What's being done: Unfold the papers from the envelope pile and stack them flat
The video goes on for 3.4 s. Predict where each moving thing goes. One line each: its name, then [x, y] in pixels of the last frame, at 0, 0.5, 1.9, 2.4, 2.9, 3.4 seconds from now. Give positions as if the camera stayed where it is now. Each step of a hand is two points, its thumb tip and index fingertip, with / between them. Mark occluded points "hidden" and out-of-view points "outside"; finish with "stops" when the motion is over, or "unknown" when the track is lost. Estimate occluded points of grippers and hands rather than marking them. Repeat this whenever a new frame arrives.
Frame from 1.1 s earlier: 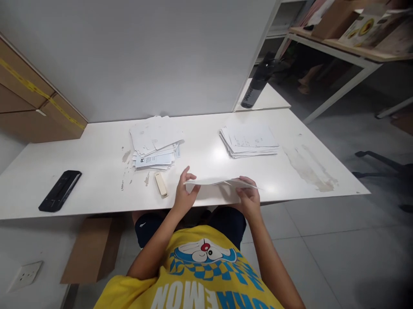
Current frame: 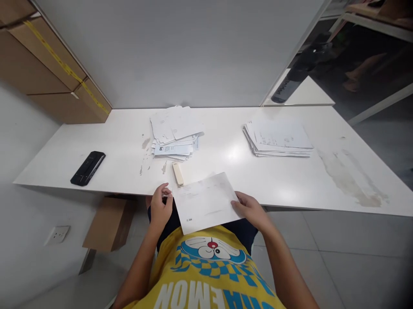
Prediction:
white sheets with faint print: [205, 203] [212, 198] [282, 135] stops
white sheets with round stamp: hidden hidden hidden [173, 122] [184, 124] [183, 127]
left hand: [169, 194]/[169, 185] [176, 196]/[183, 183] [181, 182]/[180, 168] [176, 137]/[173, 130] [182, 142]/[179, 132] [186, 141]/[183, 134]
right hand: [232, 199]/[226, 195] [236, 195]/[229, 188] [313, 146]/[319, 139] [286, 170]/[286, 161] [222, 167]/[220, 157] [220, 162]/[218, 157]

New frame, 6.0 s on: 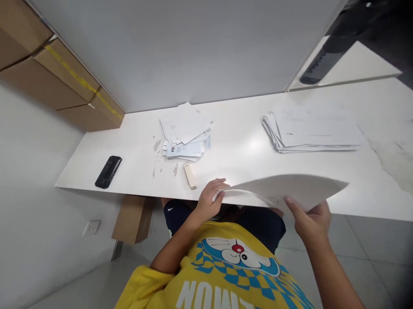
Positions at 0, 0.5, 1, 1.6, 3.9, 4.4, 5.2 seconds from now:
white sheets with round stamp: [281, 189] [227, 210] [226, 201] [228, 200] [317, 127] stops
white sheets with printed table: hidden hidden hidden hidden [231, 149] [232, 154] [236, 192]
left hand: [223, 191]/[229, 188] [182, 200]/[189, 193] [193, 191]/[189, 174] [193, 189]/[194, 176] [216, 166]/[217, 165] [193, 136]/[189, 131] [238, 213]/[243, 201]
right hand: [281, 195]/[287, 192] [251, 206]/[249, 207] [247, 201]/[246, 198] [250, 198]/[246, 195] [279, 178]/[271, 174] [259, 176]/[257, 169] [278, 212]/[279, 212]

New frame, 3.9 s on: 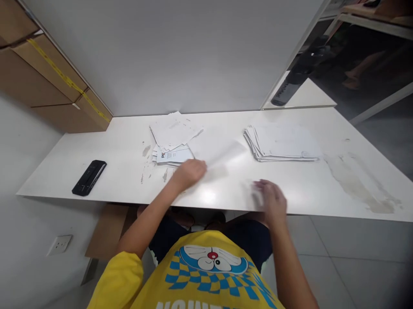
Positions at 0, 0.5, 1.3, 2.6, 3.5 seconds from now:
white sheets with printed table: [219, 156] [221, 162] [227, 197] [244, 181] [214, 207]
left hand: [206, 173]/[206, 172] [183, 144]/[179, 138] [226, 218]/[230, 206] [211, 185]/[204, 170] [183, 200]/[180, 185]
right hand: [260, 183]/[253, 180] [243, 182]/[242, 175] [261, 215]/[262, 215] [263, 186]/[262, 180] [238, 200]/[235, 202]

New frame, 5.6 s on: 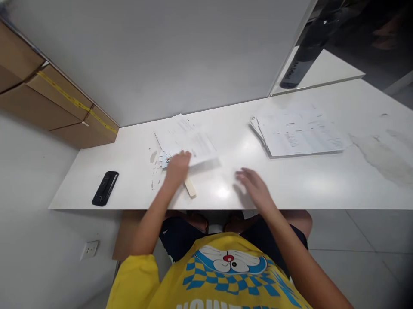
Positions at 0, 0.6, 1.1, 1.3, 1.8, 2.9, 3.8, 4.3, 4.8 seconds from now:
white sheets with paragraphs of text: [197, 148] [251, 189] [240, 185] [259, 182] [257, 183] [233, 209] [275, 157] [299, 128] [299, 128]
left hand: [190, 168]/[196, 160] [181, 149]/[183, 145] [256, 223]/[264, 208] [252, 199]/[252, 179] [224, 191]/[205, 164] [190, 185]/[192, 173] [196, 192]/[187, 172] [188, 183]/[181, 166] [191, 155]/[181, 144]
right hand: [239, 174]/[235, 169] [257, 198]/[256, 186] [257, 196]/[252, 182] [270, 194]/[267, 185] [278, 182]/[276, 174] [250, 197]/[245, 197] unknown

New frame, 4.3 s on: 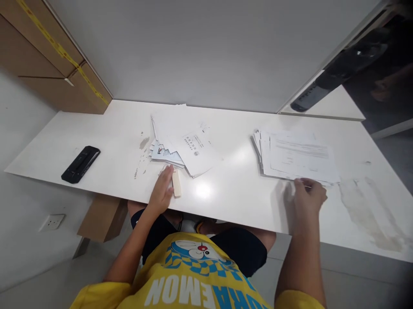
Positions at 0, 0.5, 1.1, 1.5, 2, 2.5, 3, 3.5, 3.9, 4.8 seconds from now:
cream stapler: [176, 184] [176, 184] [176, 184] [176, 184] [176, 184] [176, 184] [176, 184] [176, 184] [177, 183] [181, 177]
white sheets with emblem and title: [196, 148] [200, 151] [226, 190] [231, 208] [235, 225] [230, 190] [223, 204] [205, 216] [214, 214] [216, 202]
left hand: [175, 182]/[172, 162] [185, 152]/[177, 137] [201, 208]/[206, 204] [210, 220]/[205, 211] [204, 233]/[203, 238] [200, 185]/[198, 164] [193, 193]/[195, 190] [173, 207]/[165, 191] [182, 199]/[180, 182] [185, 193]/[187, 180]

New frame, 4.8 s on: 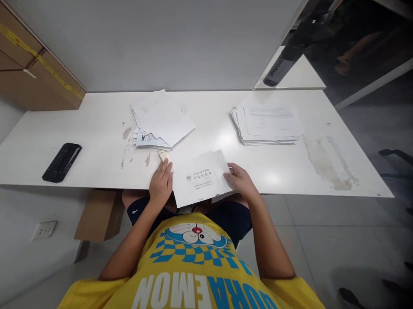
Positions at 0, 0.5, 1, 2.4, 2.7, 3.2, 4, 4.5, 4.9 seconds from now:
cream stapler: [164, 158] [164, 165] [166, 173] stops
white sheets with emblem and title: [201, 179] [264, 122] [267, 124] stops
white printed form sheets: [171, 125] [171, 125] [173, 119] [213, 173] [212, 172] [207, 167] [244, 177] [232, 177] [233, 179]
left hand: [172, 175]/[173, 163] [171, 180]/[169, 173] [185, 140]/[175, 122] [172, 141]/[171, 136] [170, 142]/[169, 137] [200, 172]/[203, 169] [205, 167]/[199, 152] [198, 175]/[202, 173] [200, 181]/[205, 180]
right hand: [226, 175]/[222, 168] [287, 121]/[291, 113] [303, 158]/[296, 154] [226, 180]/[226, 175] [226, 180]/[225, 176] [224, 183]/[220, 178] [256, 180]/[257, 177] unknown

